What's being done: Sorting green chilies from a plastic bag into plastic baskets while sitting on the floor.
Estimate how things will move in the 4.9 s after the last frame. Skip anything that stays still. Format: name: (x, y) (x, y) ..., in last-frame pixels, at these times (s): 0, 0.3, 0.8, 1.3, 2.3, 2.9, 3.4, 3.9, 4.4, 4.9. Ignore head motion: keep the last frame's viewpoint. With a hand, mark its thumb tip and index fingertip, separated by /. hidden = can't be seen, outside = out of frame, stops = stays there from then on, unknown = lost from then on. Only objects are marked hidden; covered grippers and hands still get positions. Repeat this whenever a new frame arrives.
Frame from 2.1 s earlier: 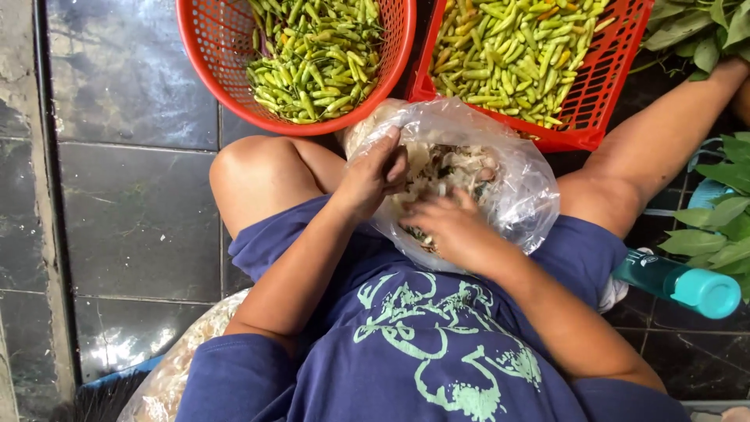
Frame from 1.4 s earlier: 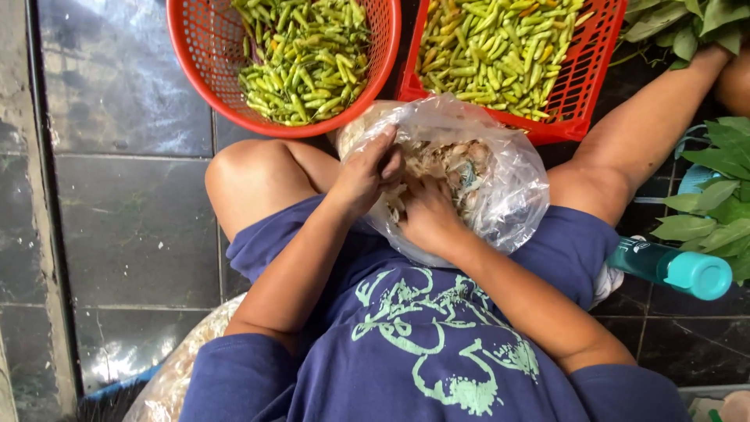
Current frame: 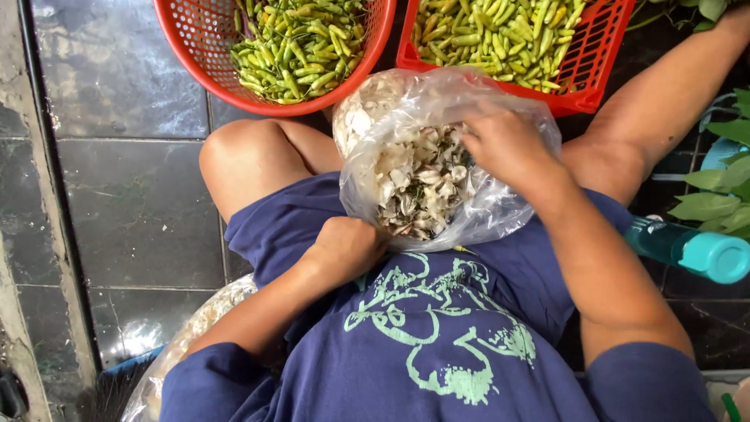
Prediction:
clear plastic bag: (445, 162) (446, 159) (446, 161) (444, 160) (444, 162) (451, 165) (433, 166) (408, 190) stops
pile of garlic peels and stems: (424, 182) (430, 163) (421, 164) (411, 172) (411, 172) (415, 173) (408, 192) stops
large handful of green chilies: (300, 56) (300, 56) (300, 56) (300, 56) (300, 56) (300, 56) (300, 56) (300, 56) (333, 48) (322, 46)
left hand: (386, 244)/(371, 244) (388, 247)/(383, 244) (392, 255)/(381, 253) (391, 252)/(388, 247) (396, 257)/(390, 251) (399, 165)/(390, 115) (407, 81)/(415, 56) outside (307, 47)/(271, 68) (314, 39)/(282, 54)
right hand: (457, 138)/(462, 128) (421, 226)/(388, 205) (439, 134)/(445, 118) (433, 132)/(420, 128) (459, 141)/(450, 122) (444, 154)/(453, 116) (460, 164)/(460, 141) (466, 182)/(452, 157) outside (291, 13)/(341, 3)

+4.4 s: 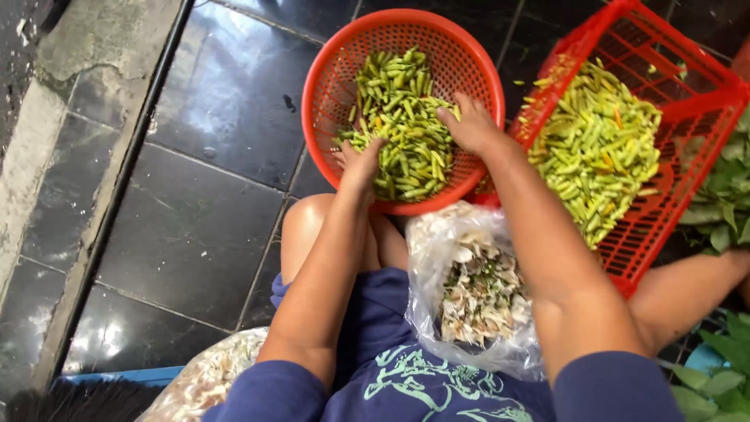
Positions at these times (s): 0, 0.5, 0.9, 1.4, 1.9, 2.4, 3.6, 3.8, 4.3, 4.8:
clear plastic bag: (475, 293) (475, 293) (475, 293) (475, 293) (475, 293) (475, 293) (491, 271) (491, 280) stops
large handful of green chilies: (407, 147) (404, 144) (402, 128) (401, 113) (402, 115) (430, 128) (498, 282) (490, 291) stops
left hand: (387, 139)/(346, 140) (400, 138)/(363, 136) (388, 114)/(367, 129) (396, 106)/(370, 109) (397, 101)/(365, 103) (423, 118)/(399, 98) (469, 273)/(471, 240) (488, 257)/(486, 241) (482, 250)/(484, 222) (460, 229)/(484, 227)
right hand: (436, 110)/(455, 96) (401, 120)/(430, 121) (394, 117)/(424, 99) (411, 107)/(424, 77) (411, 103)/(413, 85) (439, 123)/(452, 79) (525, 275)/(523, 262) (500, 272)/(509, 263) (496, 269)/(507, 268) (494, 269)/(495, 263)

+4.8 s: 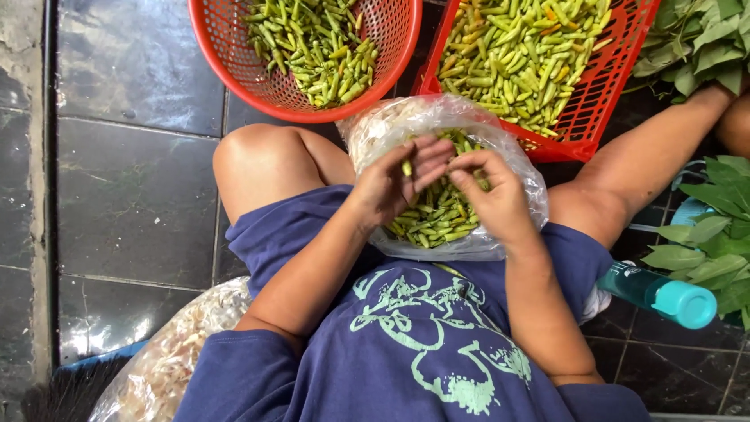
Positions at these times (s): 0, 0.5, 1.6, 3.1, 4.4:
left hand: (409, 142)/(435, 134) (409, 149)/(424, 134) (412, 163)/(423, 157) (423, 155)/(425, 154) (391, 133)/(404, 148)
right hand: (450, 175)/(450, 168) (461, 161)/(466, 160) (460, 193)/(464, 181) (465, 171)/(472, 168) (426, 172)/(421, 172)

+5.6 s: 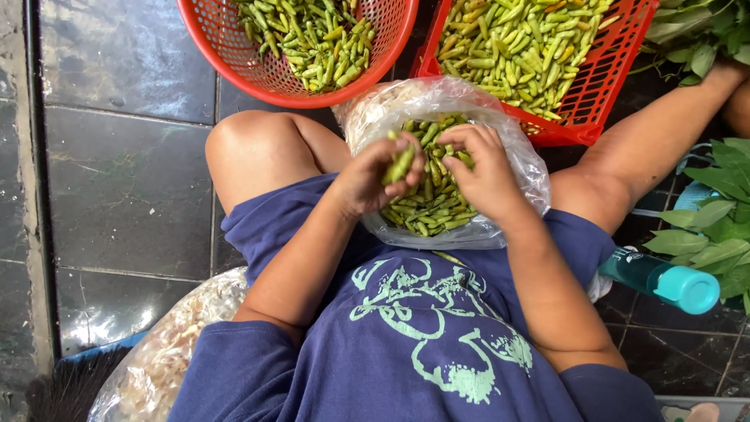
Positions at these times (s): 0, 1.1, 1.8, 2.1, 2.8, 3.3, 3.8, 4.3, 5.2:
small bunch of green chilies: (400, 163) (391, 155) (408, 150) (402, 151) (394, 155) (411, 158) (407, 163) (412, 158) (421, 163)
left hand: (402, 141)/(416, 147) (407, 141)/(410, 131) (430, 148)/(427, 135) (424, 142)/(422, 145) (403, 130)/(406, 129) (433, 147)/(434, 150) (419, 146)/(418, 145) (431, 146)/(433, 156) (434, 154)/(435, 167)
right hand: (444, 161)/(440, 142) (447, 175)/(435, 151) (449, 160)/(446, 145) (437, 159)/(439, 157) (422, 147)/(433, 148) (448, 144)/(451, 149) (464, 152)/(471, 125) (455, 172)/(459, 164) (443, 177)/(447, 183)

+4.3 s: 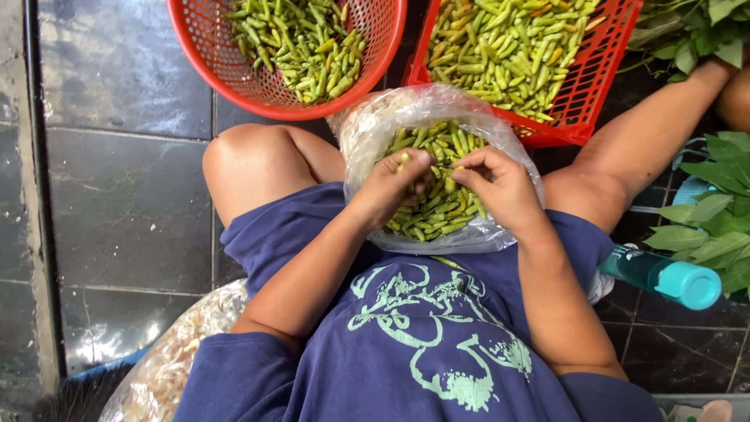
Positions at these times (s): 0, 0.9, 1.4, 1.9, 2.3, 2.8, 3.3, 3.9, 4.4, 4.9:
left hand: (424, 155)/(427, 165) (428, 163)/(429, 176) (411, 163)/(421, 162) (424, 162)/(426, 162) (430, 166)/(430, 172) (414, 153)/(415, 163) (418, 155)/(418, 157) (429, 163)/(423, 173) (416, 155)/(417, 156) (433, 169)/(426, 159)
right hand: (449, 180)/(454, 172) (438, 185)/(442, 191) (469, 167)/(466, 153) (456, 176)/(462, 172) (443, 182)/(444, 183) (452, 181)/(454, 166) (445, 186)/(447, 180) (434, 185)/(438, 184) (447, 180)/(451, 170) (450, 180)/(453, 176)

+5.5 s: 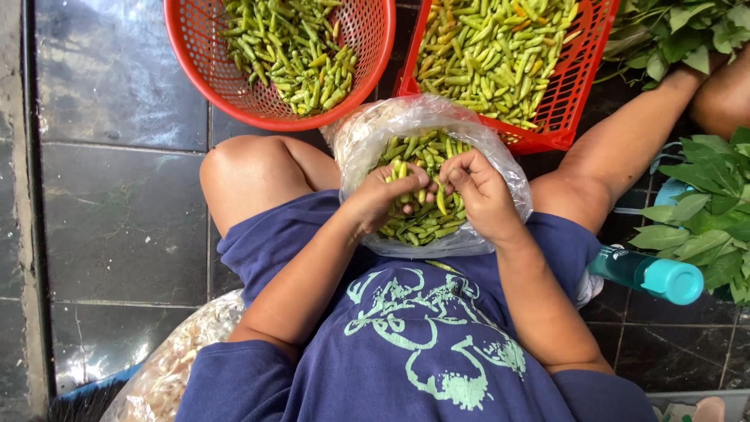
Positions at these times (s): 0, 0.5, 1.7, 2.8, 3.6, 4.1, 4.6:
small bunch of green chilies: (403, 182) (408, 185) (404, 176) (405, 180) (392, 178) (389, 173) (395, 178)
left hand: (426, 176)/(426, 180) (431, 189)/(429, 187) (428, 177)/(428, 157) (423, 175)/(422, 177) (401, 167)/(408, 161) (407, 167)/(407, 157) (416, 170)/(416, 175)
right hand: (450, 168)/(447, 176) (437, 170)/(444, 165) (439, 166)/(451, 164) (424, 186)/(431, 176) (443, 186)/(446, 166) (439, 191)/(442, 180) (420, 187)/(428, 186)

